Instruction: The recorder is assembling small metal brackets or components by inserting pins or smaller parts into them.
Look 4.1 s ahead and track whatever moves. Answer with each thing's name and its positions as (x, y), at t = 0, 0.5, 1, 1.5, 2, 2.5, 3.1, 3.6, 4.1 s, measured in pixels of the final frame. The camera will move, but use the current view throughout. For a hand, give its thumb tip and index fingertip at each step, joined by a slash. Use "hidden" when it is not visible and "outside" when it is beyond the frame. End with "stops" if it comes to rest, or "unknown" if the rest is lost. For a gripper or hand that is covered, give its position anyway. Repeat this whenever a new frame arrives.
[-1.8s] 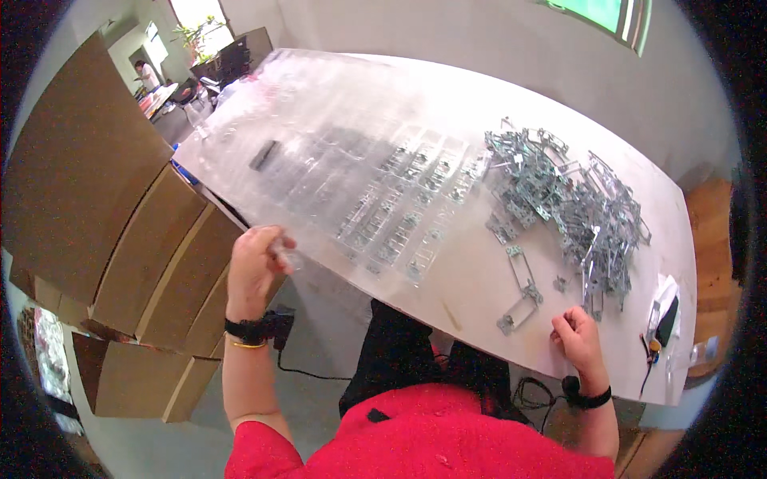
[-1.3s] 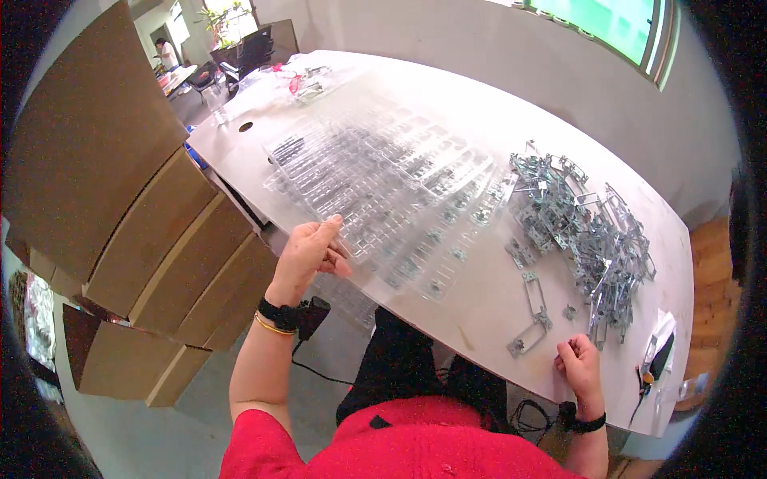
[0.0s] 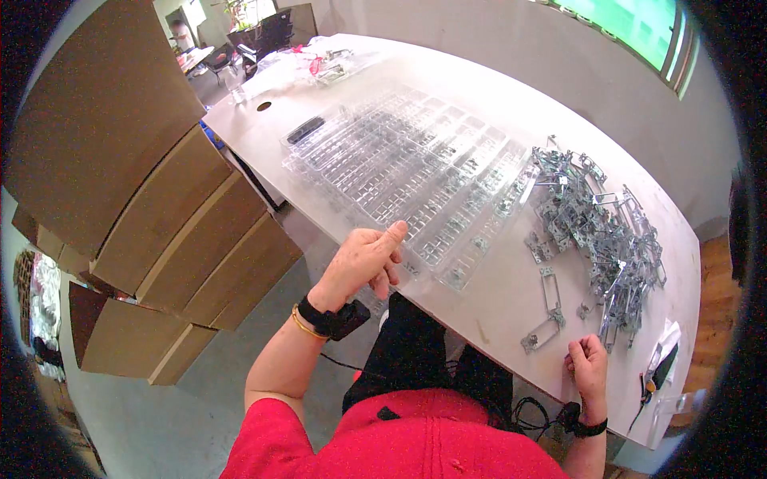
left hand: (402, 224)/(395, 262) (404, 221)/(402, 264) (402, 225)/(408, 264) (403, 222)/(410, 264) (404, 223)/(412, 262) (407, 227)/(416, 263) (404, 223)/(414, 262) (404, 229)/(411, 270) (490, 344)/(476, 354)
right hand: (572, 342)/(574, 350) (572, 342)/(573, 350) (571, 342)/(572, 351) (571, 344)/(573, 351) (570, 343)/(572, 351) (571, 345)/(573, 351) (572, 344)/(573, 351) (571, 346)/(572, 351) (562, 363)/(561, 366)

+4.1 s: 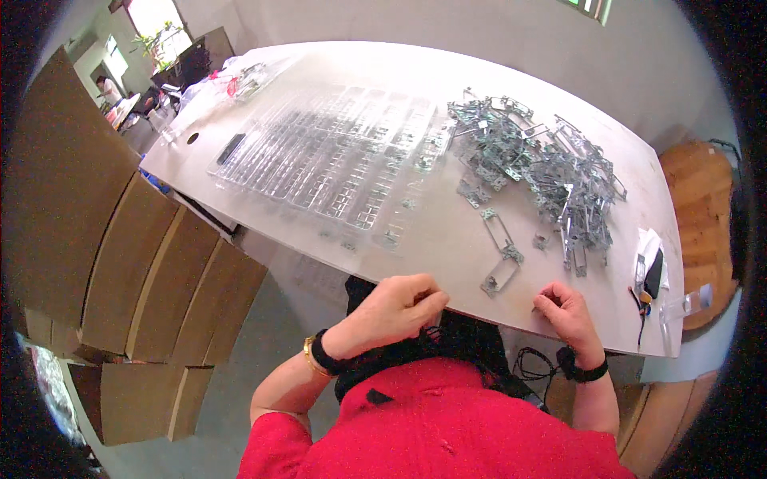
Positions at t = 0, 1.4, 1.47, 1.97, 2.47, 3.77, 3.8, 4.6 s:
rectangular metal bracket: (502, 272) (493, 287) (491, 288) (491, 289) (483, 263) (491, 293) stops
thin metal pin tool: hidden (568, 324) (568, 323) (543, 301) (540, 298) (531, 284) stops
left hand: (446, 297)/(437, 311) (479, 306)/(481, 297) (477, 309)/(479, 299) (483, 296)/(483, 291) (478, 268)/(475, 250) (480, 305)/(493, 276) stops
right hand: (538, 299)/(539, 303) (555, 322)/(557, 320) (555, 320)/(557, 317) (538, 306)/(537, 296) (529, 300)/(531, 287) (519, 281)/(525, 278) stops

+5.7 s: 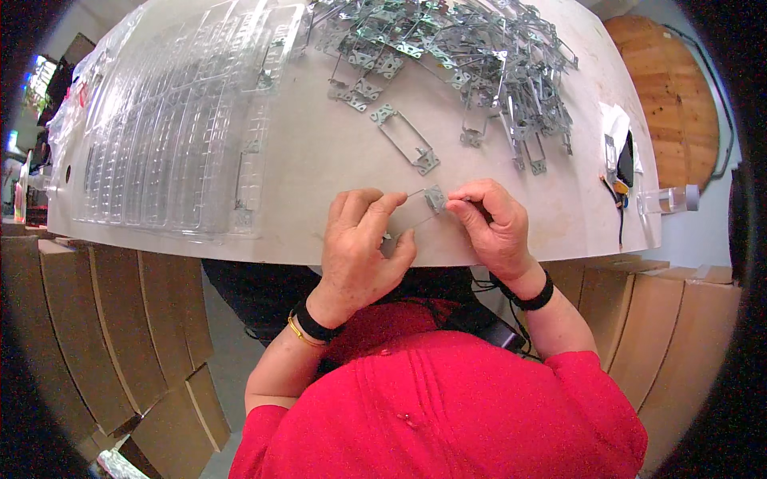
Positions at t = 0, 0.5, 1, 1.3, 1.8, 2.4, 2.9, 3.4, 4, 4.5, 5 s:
rectangular metal bracket: (411, 213) (412, 214) (415, 213) (416, 210) (400, 202) (404, 209) (412, 213) (411, 215) (420, 218) (423, 218) (425, 222)
thin metal pin tool: (470, 202) (470, 201) (472, 205) (474, 205) (460, 208) (451, 232) (448, 213) (476, 201) (469, 194) stops
left hand: (401, 234)/(401, 196) (400, 233)/(402, 196) (402, 233)/(405, 195) (400, 230)/(406, 194) (383, 220)/(368, 189) (388, 214)/(388, 186) (411, 224)/(403, 193) (406, 230)/(402, 193) (403, 219)/(406, 209) (408, 222)/(411, 216) (411, 225)/(413, 217)
right hand: (453, 204)/(456, 197) (452, 204)/(457, 197) (454, 207)/(462, 203) (456, 210)/(463, 207) (444, 214)/(452, 211) (434, 246)/(439, 238) (440, 219)/(437, 208) (460, 207)/(458, 194) (459, 197)/(462, 187) (456, 200)/(456, 189) (453, 199)/(458, 189)

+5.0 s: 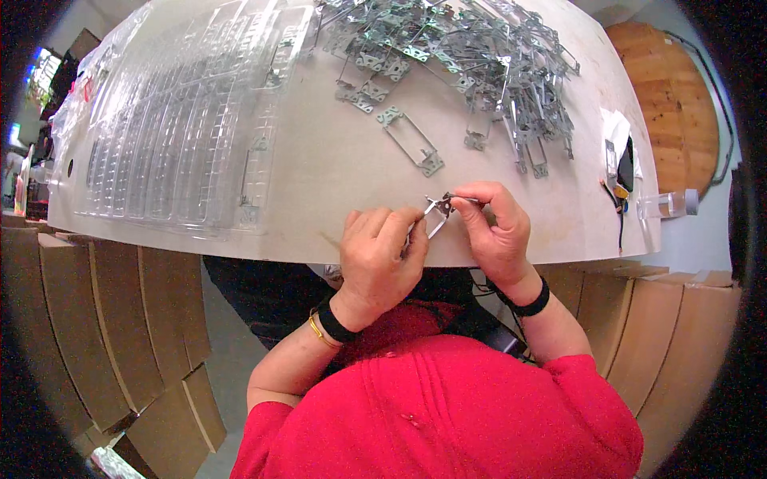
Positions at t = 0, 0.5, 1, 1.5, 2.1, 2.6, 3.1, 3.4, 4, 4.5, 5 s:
rectangular metal bracket: (429, 223) (430, 222) (422, 218) (422, 216) (422, 216) (422, 215) (423, 215) (422, 213) (415, 212) (388, 201) (381, 188)
left hand: (414, 226)/(417, 218) (418, 227)/(420, 219) (411, 222)/(411, 215) (410, 218)/(411, 212) (411, 217)/(411, 211) (410, 218)/(411, 212) (410, 219)/(412, 211) (412, 217)/(411, 210) (402, 210)/(402, 205) (367, 212)/(378, 200) (412, 209)/(398, 207)
right hand: (457, 201)/(461, 191) (457, 201)/(460, 193) (459, 207)/(466, 199) (457, 202)/(463, 198) (454, 204)/(463, 199) (451, 205)/(460, 201) (457, 204)/(461, 198) (460, 206)/(464, 201) (461, 196)/(464, 190) (465, 193)/(469, 187) (472, 190)/(473, 186)

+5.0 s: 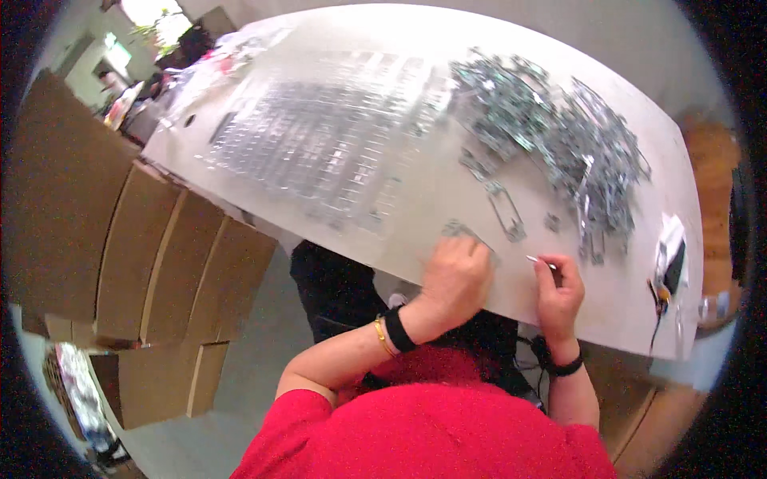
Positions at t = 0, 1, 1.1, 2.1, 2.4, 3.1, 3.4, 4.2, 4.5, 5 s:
rectangular metal bracket: (471, 242) (200, 156) (192, 159) (232, 138) (234, 138) hidden hidden hidden hidden hidden
rectangular metal bracket: (505, 211) (505, 211) (505, 211) (505, 211) (505, 211) (505, 211) (505, 211) (497, 225) (494, 253) (509, 273)
thin metal pin tool: (543, 263) (554, 250) (555, 249) hidden hidden hidden (566, 270) (569, 289) (565, 283) (543, 284)
left hand: (489, 265)/(480, 260) (196, 164)/(201, 155) (187, 162)/(192, 154) (218, 147)/(222, 142) (221, 147)/(223, 140) (200, 152)/(201, 140) (302, 207)/(302, 191) (503, 267)/(509, 244) (498, 292)/(504, 274) (502, 322)/(512, 294)
right hand: (539, 263)/(541, 260) (551, 249)/(552, 249) (552, 249)/(552, 250) (579, 250)/(579, 251) (584, 251)/(585, 253) (564, 250)/(563, 256) (564, 265)/(564, 269) (564, 288)/(565, 285) (558, 280)/(563, 277) (533, 282)/(540, 280)

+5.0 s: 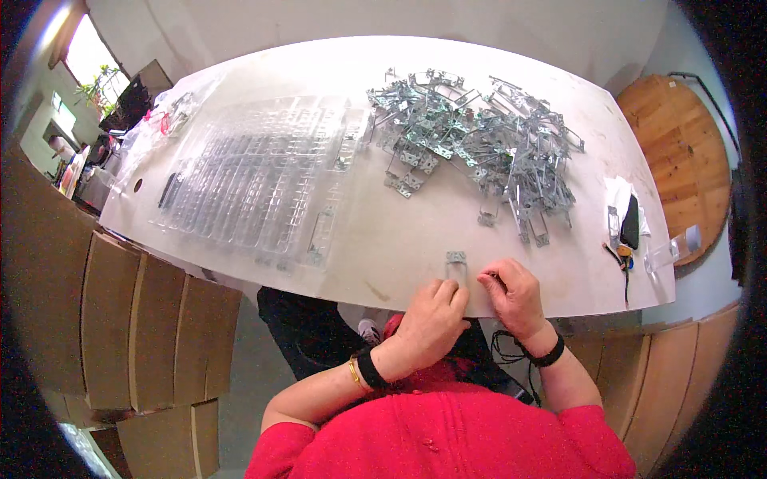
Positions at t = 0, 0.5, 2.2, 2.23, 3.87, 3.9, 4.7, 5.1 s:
thin metal pin tool: (493, 278) (491, 271) (497, 260) stops
left hand: (462, 322)/(465, 294) (465, 306)/(462, 281) (443, 294)/(440, 266) stops
right hand: (482, 278)/(488, 274) (486, 276)/(484, 264) (482, 259)/(486, 255) (482, 259)/(486, 255) (480, 258)/(484, 254) (480, 258)/(484, 255) (488, 253)/(490, 248) (481, 256)/(484, 252)

